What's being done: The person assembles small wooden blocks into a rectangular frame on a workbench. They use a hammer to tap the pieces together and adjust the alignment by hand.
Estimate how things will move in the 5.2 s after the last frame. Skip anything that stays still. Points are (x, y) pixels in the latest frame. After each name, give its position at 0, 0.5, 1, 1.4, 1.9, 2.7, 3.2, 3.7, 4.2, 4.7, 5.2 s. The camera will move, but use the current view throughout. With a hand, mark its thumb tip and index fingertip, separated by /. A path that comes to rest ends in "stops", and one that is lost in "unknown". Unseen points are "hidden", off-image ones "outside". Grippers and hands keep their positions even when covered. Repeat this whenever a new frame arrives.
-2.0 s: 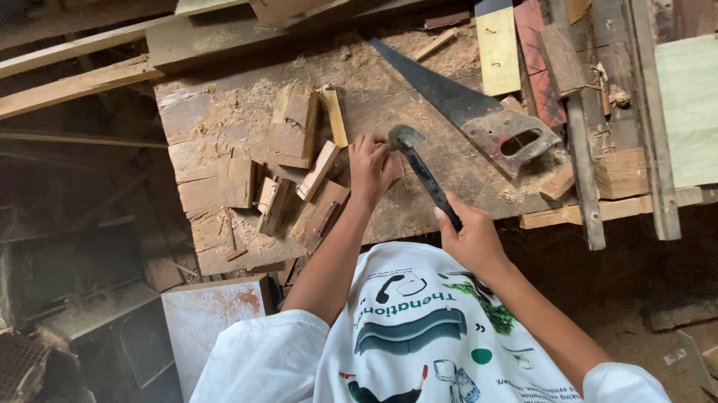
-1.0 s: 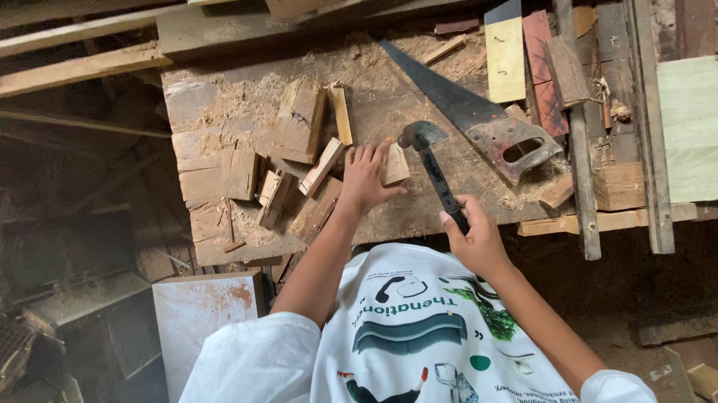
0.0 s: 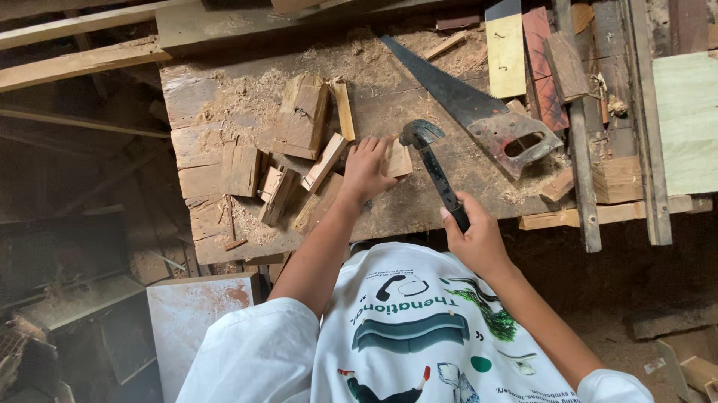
black claw hammer: (436, 174) (423, 168) (433, 181) (430, 178) (429, 177) (422, 173) (442, 167) (468, 181) (440, 172) stops
left hand: (395, 184)/(390, 138) (395, 185)/(390, 139) (397, 190)/(390, 142) (397, 185)/(389, 141) (396, 186)/(388, 139) (395, 181)/(390, 140) (404, 184)/(388, 141) (411, 178)/(388, 132) (412, 181)/(389, 130) stops
right hand: (443, 211)/(450, 192) (434, 208)/(440, 175) (441, 219)/(445, 188) (437, 217)/(442, 186) (436, 219)/(442, 185) (431, 212)/(438, 178) (448, 208)/(458, 181) (465, 218)/(473, 196) (449, 213)/(454, 177) stops

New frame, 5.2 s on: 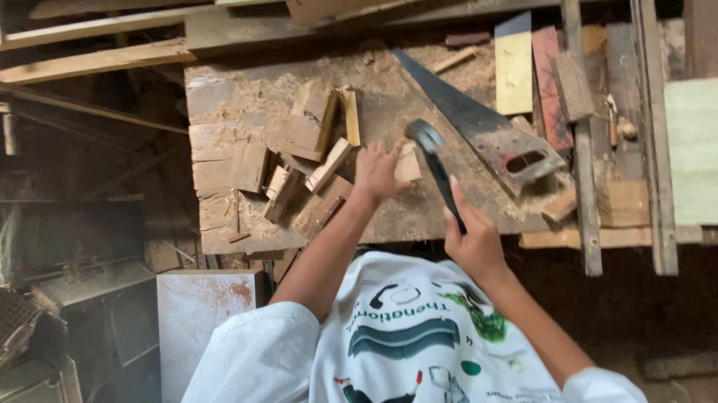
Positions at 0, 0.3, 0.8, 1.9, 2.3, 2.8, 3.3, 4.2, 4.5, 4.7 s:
black claw hammer: (440, 175) (440, 177) (444, 186) (446, 174) (455, 177) (440, 173) (412, 188) stops
left hand: (411, 187)/(400, 139) (411, 186)/(401, 138) (410, 189)/(403, 139) (402, 190)/(392, 141) (402, 187)/(390, 138) (407, 189)/(392, 137) (401, 188)/(393, 140) (402, 185)/(388, 160) stops
right hand: (448, 213)/(454, 177) (449, 216)/(457, 181) (453, 223)/(460, 189) (450, 212)/(459, 185) (449, 201)/(445, 191) (446, 209)/(453, 178) (442, 228)/(419, 196) (438, 230)/(415, 201) stops

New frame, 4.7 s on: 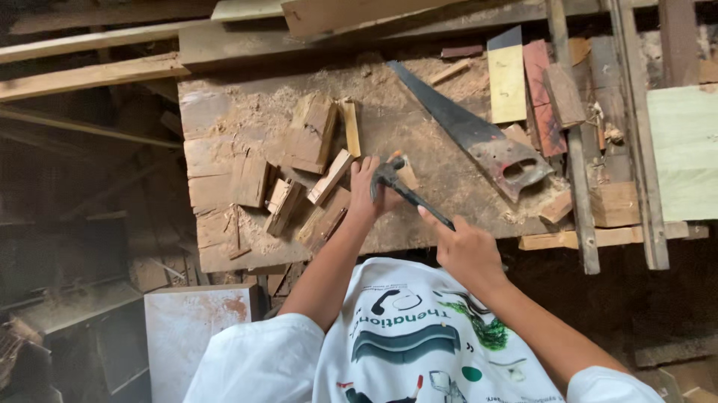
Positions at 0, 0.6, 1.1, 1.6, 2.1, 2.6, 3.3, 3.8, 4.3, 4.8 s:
black claw hammer: (414, 200) (418, 204) (421, 195) (424, 197) (425, 198) (427, 195) (440, 195) (431, 185) (433, 183) (450, 186)
left hand: (409, 197)/(388, 173) (408, 198)/(396, 154) (412, 193)/(396, 161) (410, 197)/(398, 164) (408, 198)/(392, 161) (409, 199)/(394, 156) (410, 200)/(396, 152) (408, 199)/(396, 150) (409, 199)/(394, 153) (413, 195)/(391, 156)
right hand: (443, 243)/(421, 212) (445, 240)/(424, 211) (445, 234)/(423, 203) (449, 235)/(427, 206) (453, 238)/(428, 207) (450, 233)/(438, 202) (450, 226)/(450, 189) (447, 225)/(448, 189) (444, 225)/(445, 191) (453, 222)/(461, 192)

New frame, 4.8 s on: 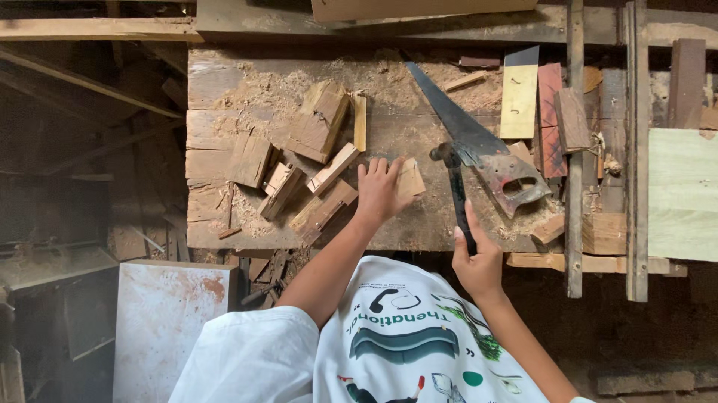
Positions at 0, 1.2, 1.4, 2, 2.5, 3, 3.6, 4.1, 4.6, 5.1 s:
black claw hammer: (459, 196) (441, 193) (454, 191) (426, 204) (448, 193) (442, 198) (471, 219) (471, 217) (458, 211) (462, 209)
small wooden block frame: (407, 179) (412, 180) (409, 181) (401, 184) (411, 178) (407, 178) (402, 185) (397, 186) (415, 193) (422, 193)
left hand: (417, 201)/(400, 159) (416, 199)/(403, 156) (415, 200)/(401, 158) (416, 199)/(401, 157) (413, 201)/(399, 157) (410, 200)/(398, 156) (399, 209)/(399, 163) (392, 206)/(390, 159) (413, 209)/(416, 170) (433, 204)/(431, 160)
right hand: (458, 231)/(469, 203) (451, 233)/(453, 199) (456, 233)/(458, 202) (448, 245)/(444, 210) (451, 235)/(456, 204) (449, 238)/(453, 209) (470, 253)/(476, 237) (474, 253)/(479, 233) (467, 245)/(466, 223) (469, 236)/(470, 215)

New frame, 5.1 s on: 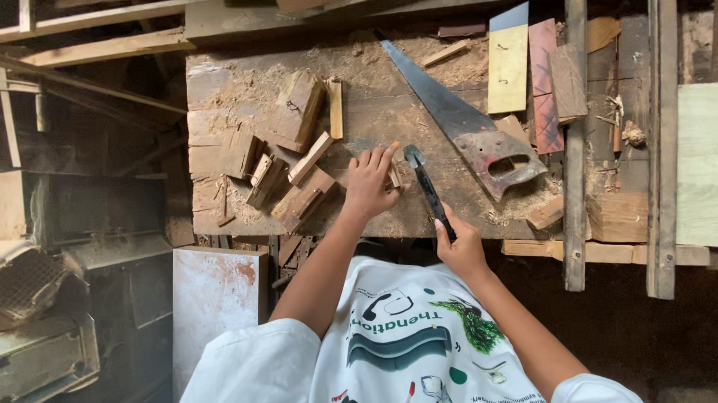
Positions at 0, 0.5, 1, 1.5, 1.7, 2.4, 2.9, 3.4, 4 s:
black claw hammer: (430, 193) (430, 191) (434, 191) (433, 187) (430, 188) (423, 190) (425, 182) stops
left hand: (403, 188)/(394, 143) (407, 188)/(390, 147) (404, 188)/(391, 150) (406, 190)/(388, 151) (406, 190)/(387, 151) (408, 184)/(387, 137) (405, 185)/(379, 137) stops
right hand: (437, 222)/(439, 200) (440, 221)/(440, 199) (442, 217)/(443, 197) (444, 216)/(446, 194) (442, 217)/(442, 194) (434, 216)/(435, 196) (435, 211)/(435, 189) (434, 210)/(433, 189) (431, 207)/(430, 187)

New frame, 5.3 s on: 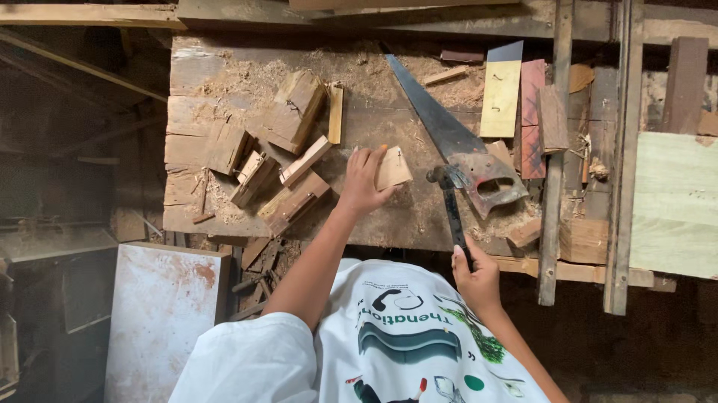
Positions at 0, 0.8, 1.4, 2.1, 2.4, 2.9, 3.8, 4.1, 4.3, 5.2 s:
left hand: (398, 188)/(384, 147) (388, 178)/(372, 139) (363, 188)/(329, 156) (395, 190)/(403, 145) (388, 194)/(385, 149) (401, 174)/(378, 143) (394, 189)/(383, 144) (393, 189)/(385, 143) (400, 191)/(381, 138) (405, 193)/(382, 141)
right hand: (456, 251)/(459, 233) (443, 243)/(439, 230) (451, 241)/(449, 226) (454, 245)/(456, 232) (461, 246)/(464, 228) (461, 247)/(461, 229) (450, 241)/(453, 220) (451, 246)/(452, 219) (449, 246)/(452, 220) (465, 250)/(466, 232)

